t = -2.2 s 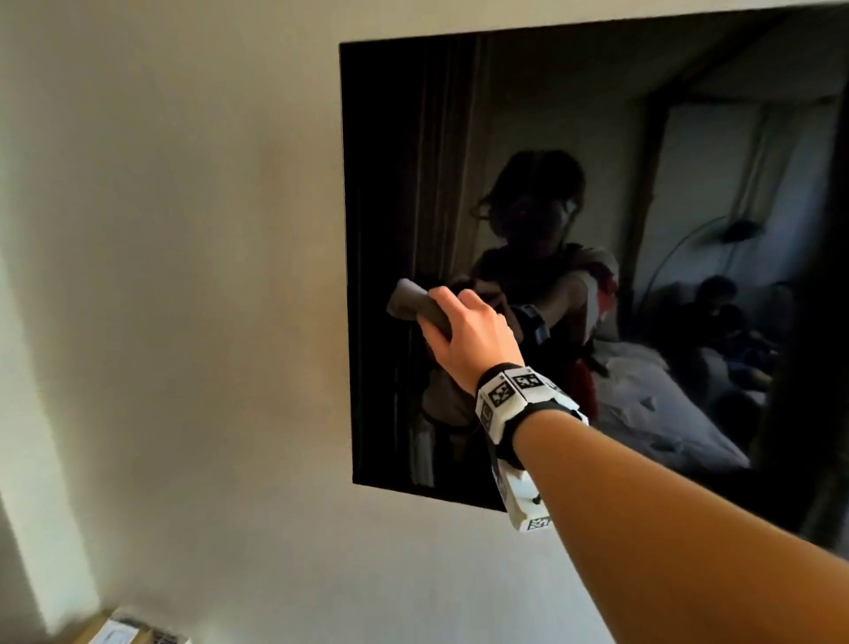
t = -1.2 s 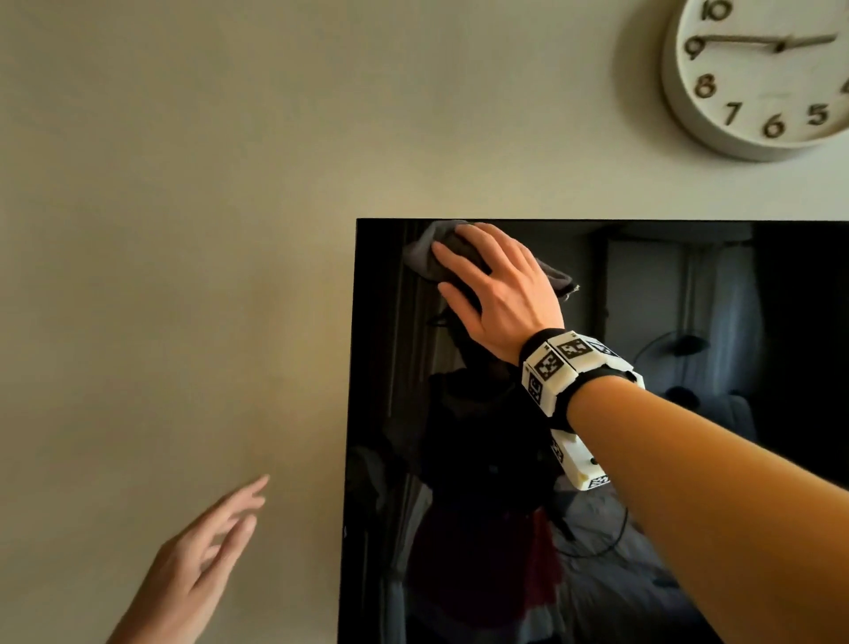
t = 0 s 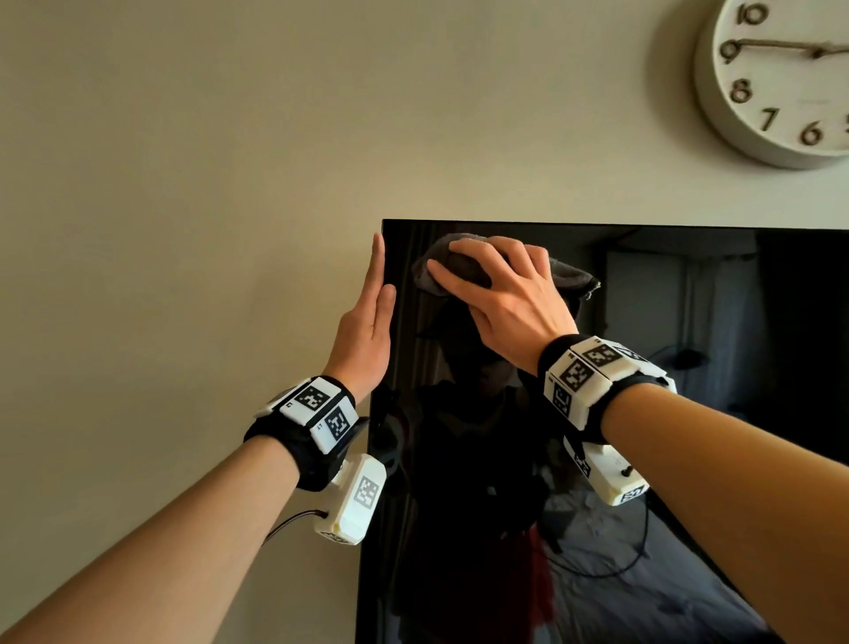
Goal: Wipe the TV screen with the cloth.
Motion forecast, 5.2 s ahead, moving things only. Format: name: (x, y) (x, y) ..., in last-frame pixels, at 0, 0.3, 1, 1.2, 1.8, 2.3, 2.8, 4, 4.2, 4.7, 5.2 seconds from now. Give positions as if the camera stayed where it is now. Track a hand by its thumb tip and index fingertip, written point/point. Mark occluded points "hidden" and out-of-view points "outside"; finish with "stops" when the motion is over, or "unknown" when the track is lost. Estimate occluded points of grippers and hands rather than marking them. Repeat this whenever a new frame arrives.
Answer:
gray cleaning cloth: (494, 270) (489, 280) (501, 285) (491, 319) (479, 363) (487, 476) (483, 488) outside outside outside outside
left hand: (391, 285)/(376, 236) (391, 285)/(379, 234) (383, 306)/(376, 263) (382, 331)/(374, 288) (383, 396)/(367, 353) (372, 476)/(359, 429) (367, 536)/(358, 487) outside/(339, 606) outside outside outside
right hand: (469, 289)/(442, 254) (447, 325)/(432, 272) (465, 329)/(440, 293) (465, 346)/(438, 311) (451, 396)/(424, 362) (467, 509)/(412, 486) (466, 530)/(419, 500) outside outside outside outside

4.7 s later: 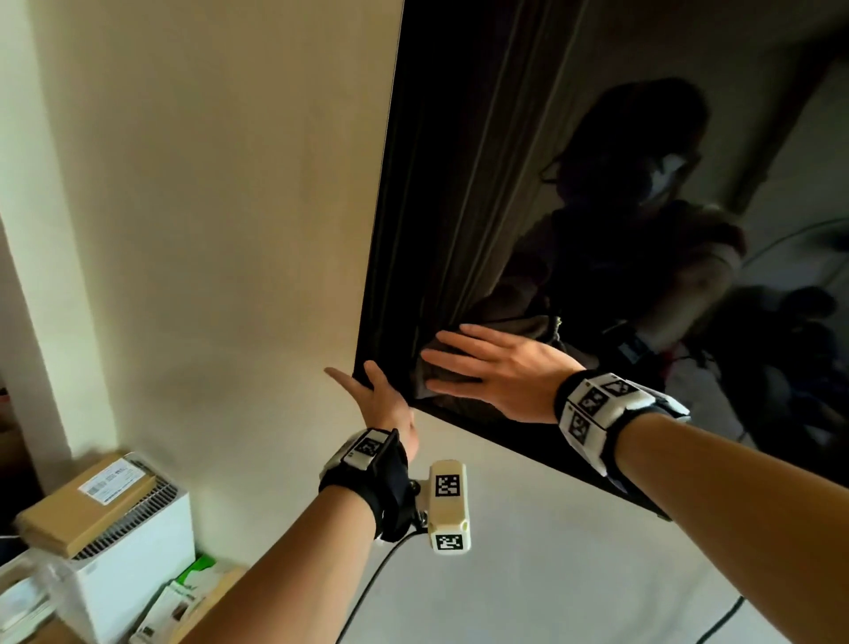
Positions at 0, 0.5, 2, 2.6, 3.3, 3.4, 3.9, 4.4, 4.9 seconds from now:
gray cleaning cloth: (483, 356) (545, 371) (757, 470) outside outside outside outside outside outside
left hand: (374, 366)/(328, 366) (438, 404)/(397, 404) (552, 458)/(547, 444) (627, 490)/(628, 474) (772, 549)/(724, 523) (797, 561)/(744, 532) outside/(835, 578) outside outside
right hand: (492, 385)/(441, 374) (554, 413)/(496, 397) (714, 513)/(680, 470) outside/(826, 538) outside outside outside outside outside

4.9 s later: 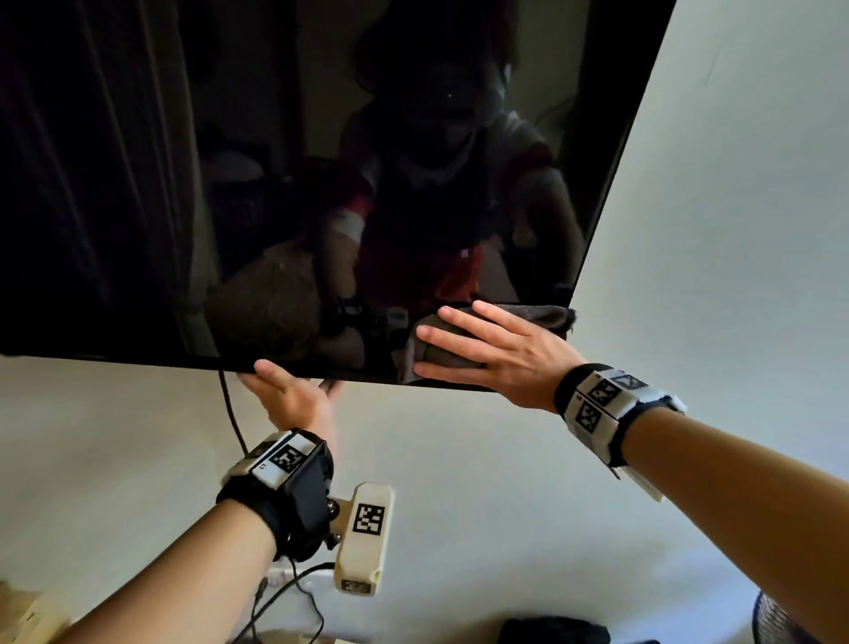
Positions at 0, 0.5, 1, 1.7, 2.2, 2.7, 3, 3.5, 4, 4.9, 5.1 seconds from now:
gray cleaning cloth: (486, 339) (481, 330) (495, 332) (493, 315) (483, 252) (491, 200) (495, 177) (497, 108) outside outside outside
left hand: (259, 365)/(262, 355) (421, 364)/(423, 341) (422, 342)/(473, 324) (454, 327)/(487, 278) (453, 258)/(505, 235) (446, 203)/(518, 181) (445, 176)/(530, 161) (477, 161)/(534, 80) outside outside outside
right hand: (485, 346)/(413, 350) (471, 329)/(470, 318) (498, 350)/(522, 314) (627, 166)/(664, 79) (628, 166)/(662, 76) (636, 142)/(676, 55) (682, 29)/outside outside outside outside outside

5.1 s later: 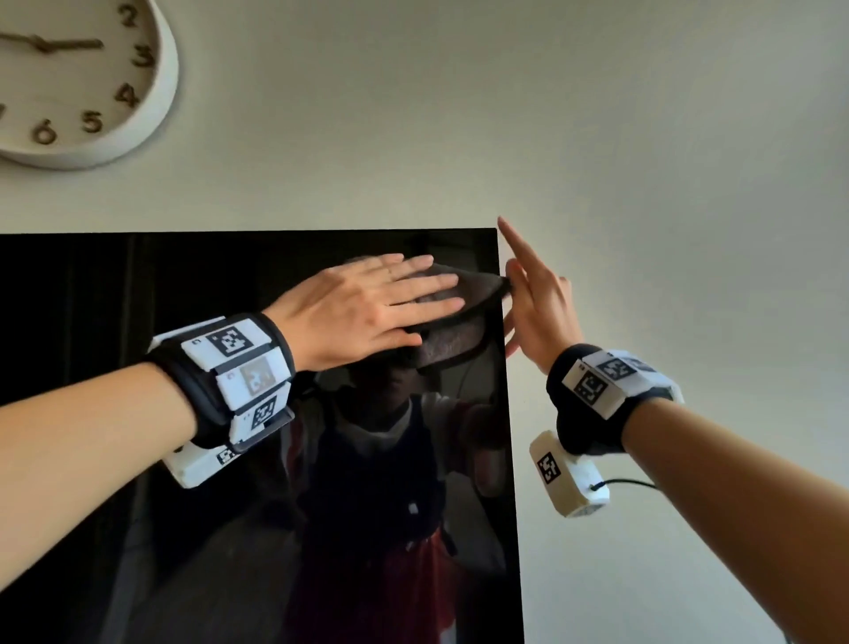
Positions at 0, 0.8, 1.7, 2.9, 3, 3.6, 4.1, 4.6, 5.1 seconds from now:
gray cleaning cloth: (430, 303) (340, 290) (216, 293) outside outside outside outside outside outside
left hand: (417, 322)/(450, 285) (331, 313)/(360, 269) (210, 320)/(240, 272) outside outside outside outside outside outside
right hand: (516, 266)/(498, 219) (406, 226)/(430, 241) (280, 223)/(297, 232) (103, 230)/(144, 240) (88, 228)/(148, 245) outside/(33, 220) outside outside outside

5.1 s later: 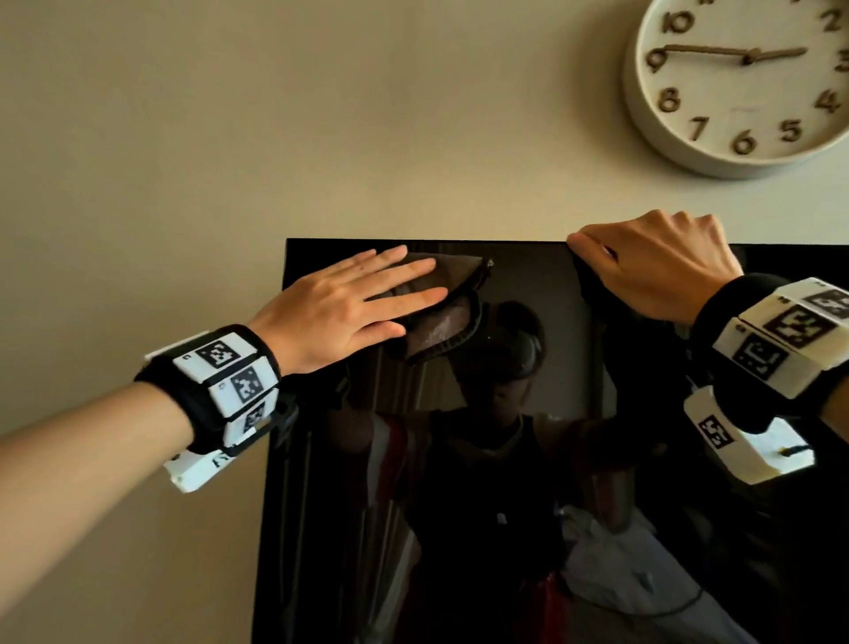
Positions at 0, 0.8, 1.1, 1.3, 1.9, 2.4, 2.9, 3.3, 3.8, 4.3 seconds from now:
gray cleaning cloth: (419, 295) (419, 305) (414, 302) (406, 303) (515, 339) (530, 368) (587, 367) (653, 369) (670, 414) (786, 380)
left hand: (413, 318)/(445, 280) (407, 338)/(431, 279) (411, 350)/(410, 246) (398, 368)/(397, 248) (387, 463)/(390, 310) (400, 477)/(399, 313) (436, 503)/(425, 325) (548, 516)/(527, 327) (578, 522)/(555, 334) (575, 521)/(558, 336)
right hand: (576, 233)/(611, 270) (521, 225)/(530, 244) (419, 324)/(413, 309) (408, 311)/(403, 292) (470, 381)/(506, 318) (469, 408)/(495, 333) (530, 406)/(554, 328) (590, 411)/(627, 331) (638, 458)/(647, 371) (715, 412)/(748, 335)

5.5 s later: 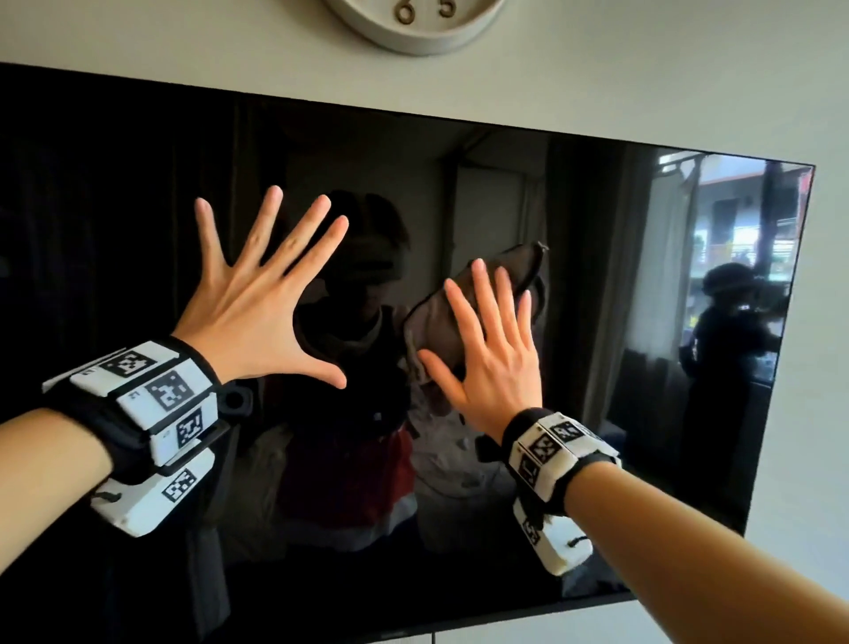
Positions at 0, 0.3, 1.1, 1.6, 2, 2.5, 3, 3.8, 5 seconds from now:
gray cleaning cloth: (474, 311) (546, 268) (641, 279) (604, 293) (653, 306) (686, 289) (719, 295) (725, 305) (697, 403)
left hand: (349, 385)/(337, 219) (354, 391)/(342, 221) (502, 394)/(498, 245) (504, 395)/(495, 246) (543, 411)/(540, 259) (593, 407)/(595, 273) (586, 406)/(588, 277) (597, 407)/(589, 278) (588, 408)/(595, 281)
right hand: (426, 346)/(456, 283) (490, 290)/(536, 242) (583, 299)/(621, 250) (562, 320)/(591, 265) (613, 327)/(647, 277) (654, 301)/(687, 254) (678, 326)/(697, 273) (684, 329)/(707, 281) (659, 426)/(676, 382)

